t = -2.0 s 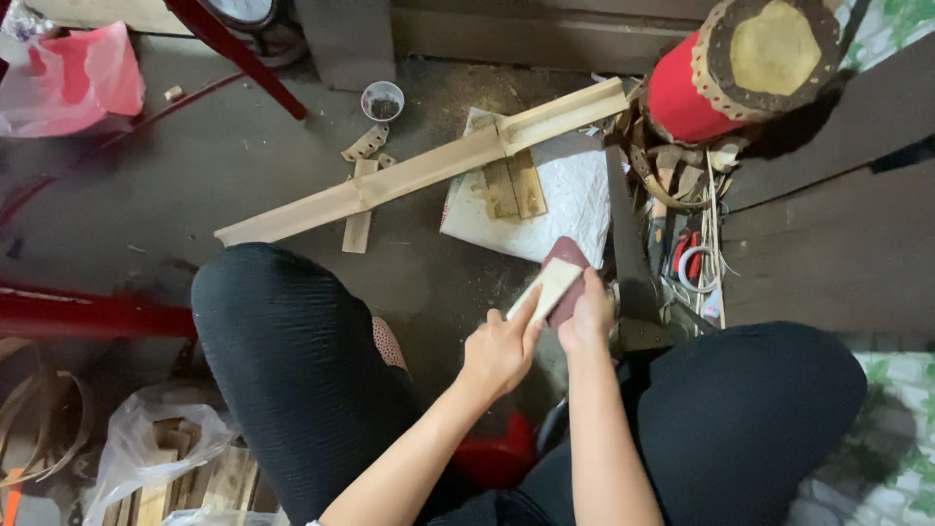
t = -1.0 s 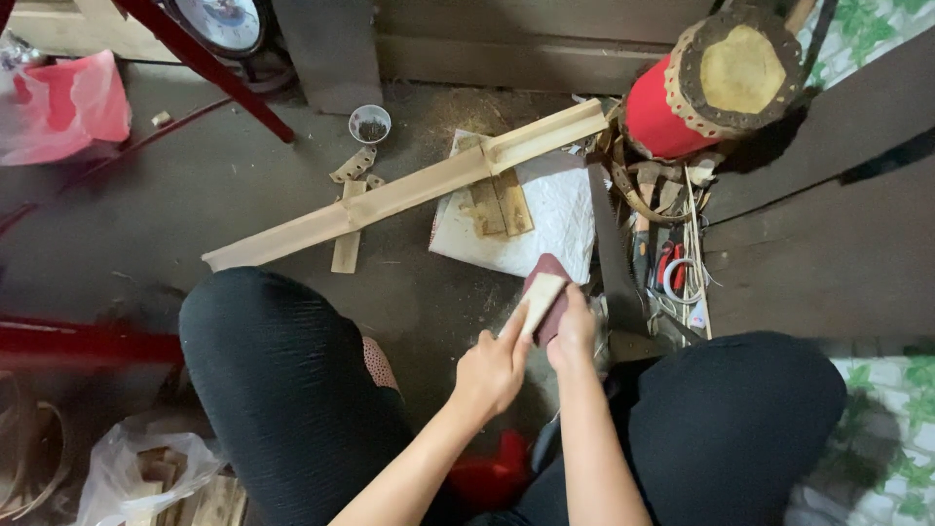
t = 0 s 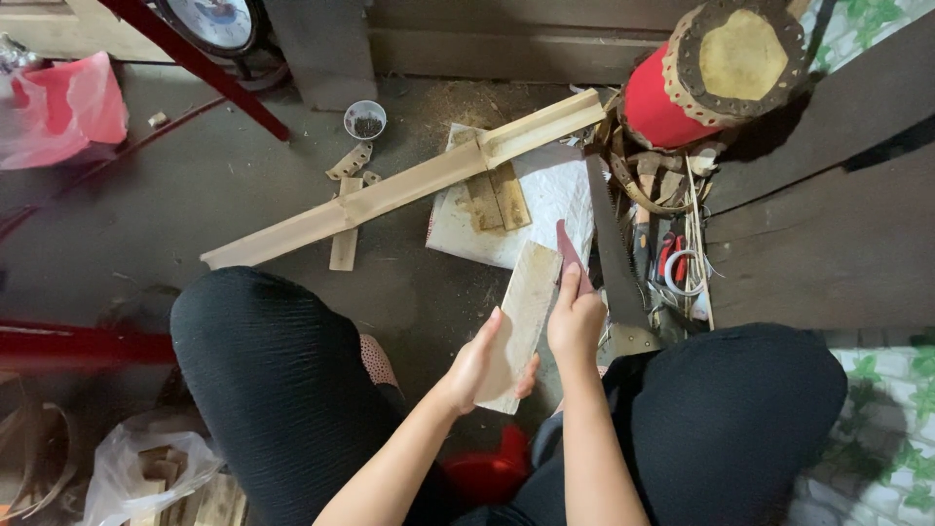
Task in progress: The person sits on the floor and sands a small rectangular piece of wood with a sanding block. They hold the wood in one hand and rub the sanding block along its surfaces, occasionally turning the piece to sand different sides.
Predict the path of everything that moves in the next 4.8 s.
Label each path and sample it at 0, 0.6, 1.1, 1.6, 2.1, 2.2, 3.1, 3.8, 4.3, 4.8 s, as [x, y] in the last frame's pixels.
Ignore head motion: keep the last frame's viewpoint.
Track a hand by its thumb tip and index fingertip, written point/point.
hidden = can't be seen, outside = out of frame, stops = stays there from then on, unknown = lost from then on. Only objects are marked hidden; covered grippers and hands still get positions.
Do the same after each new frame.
small pale rectangular wood slat: [519, 327] [518, 327] [530, 308] [518, 305] [523, 310] [522, 311] [523, 309] [489, 306] [509, 319] [532, 312]
maroon folded sandpaper: [571, 260] [560, 273] [553, 271] [533, 288] [538, 279] [537, 279] [551, 282] [586, 280] [574, 272] [554, 274]
left hand: [501, 303]/[546, 344] [510, 313]/[537, 326] [525, 332]/[531, 302] [525, 331]/[519, 300] [526, 338]/[522, 303] [526, 336]/[522, 303] [529, 332]/[523, 303] [477, 293]/[500, 297] [486, 301]/[534, 347] [520, 342]/[531, 308]
right hand: [575, 256]/[565, 273] [550, 275]/[556, 262] [556, 277]/[548, 281] [547, 278]/[543, 282] [561, 274]/[553, 275] [559, 276]/[550, 276] [572, 279]/[560, 283] [618, 272]/[609, 283] [586, 257]/[589, 266] [556, 275]/[544, 279]

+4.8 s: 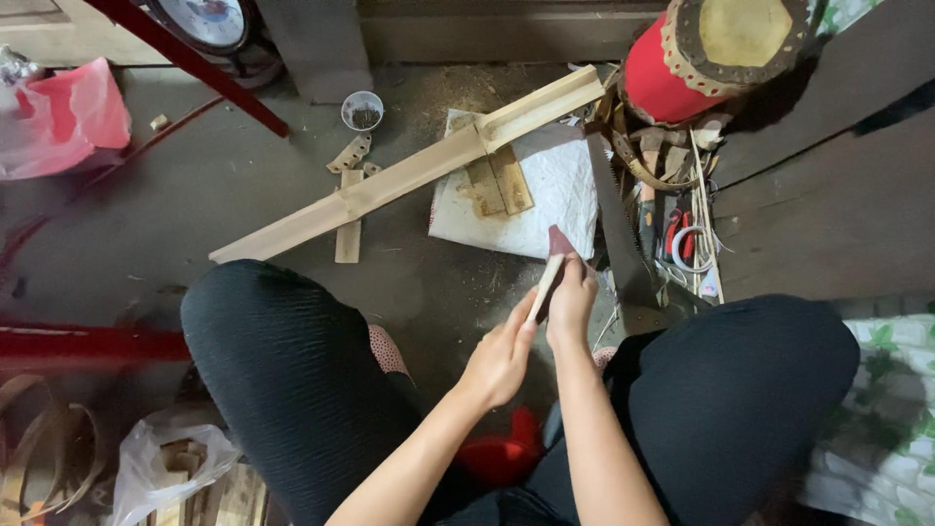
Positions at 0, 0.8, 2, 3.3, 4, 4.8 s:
small pale rectangular wood slat: [542, 292] [533, 288] [505, 302] [532, 304] [512, 305] [530, 285]
maroon folded sandpaper: [562, 254] [561, 265] [579, 242] [568, 260] [576, 251] [555, 276]
left hand: [531, 323]/[541, 288] [527, 314]/[531, 286] [481, 283]/[534, 321] [528, 333]/[532, 303] [488, 287]/[531, 326] [523, 317]/[523, 281]
right hand: [565, 255]/[552, 260] [568, 248]/[564, 265] [592, 243]/[596, 243] [594, 250]/[569, 247] [618, 238]/[614, 255] [568, 249]/[562, 260]

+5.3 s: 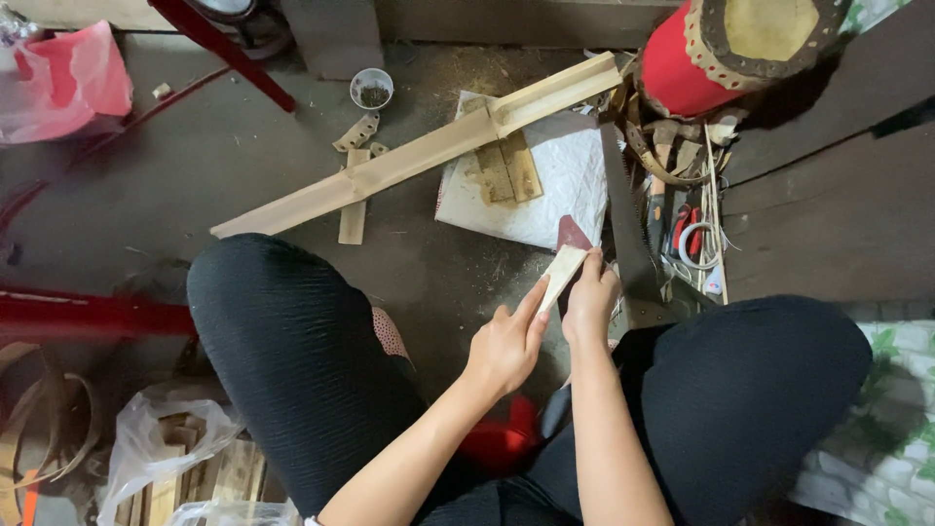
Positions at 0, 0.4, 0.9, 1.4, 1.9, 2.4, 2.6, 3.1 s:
small pale rectangular wood slat: [551, 286] [552, 285] [535, 294] [527, 293] [414, 255] [365, 244] stops
maroon folded sandpaper: [574, 251] [559, 247] [562, 258] [552, 252] [548, 268] [523, 264] [519, 263] [481, 249]
left hand: [543, 316]/[545, 281] [542, 317]/[548, 282] [528, 292]/[534, 309] [525, 295]/[530, 290] [419, 256]/[402, 260] [447, 239]/[417, 234] [447, 253]/[468, 275] [473, 245]/[455, 239]
right hand: [596, 249]/[579, 260] [576, 262]/[557, 260] [566, 250]/[556, 254] [554, 252]/[550, 253] [573, 250]/[574, 259] [546, 243]/[546, 249] [551, 246]/[529, 243] [565, 249]/[569, 265]

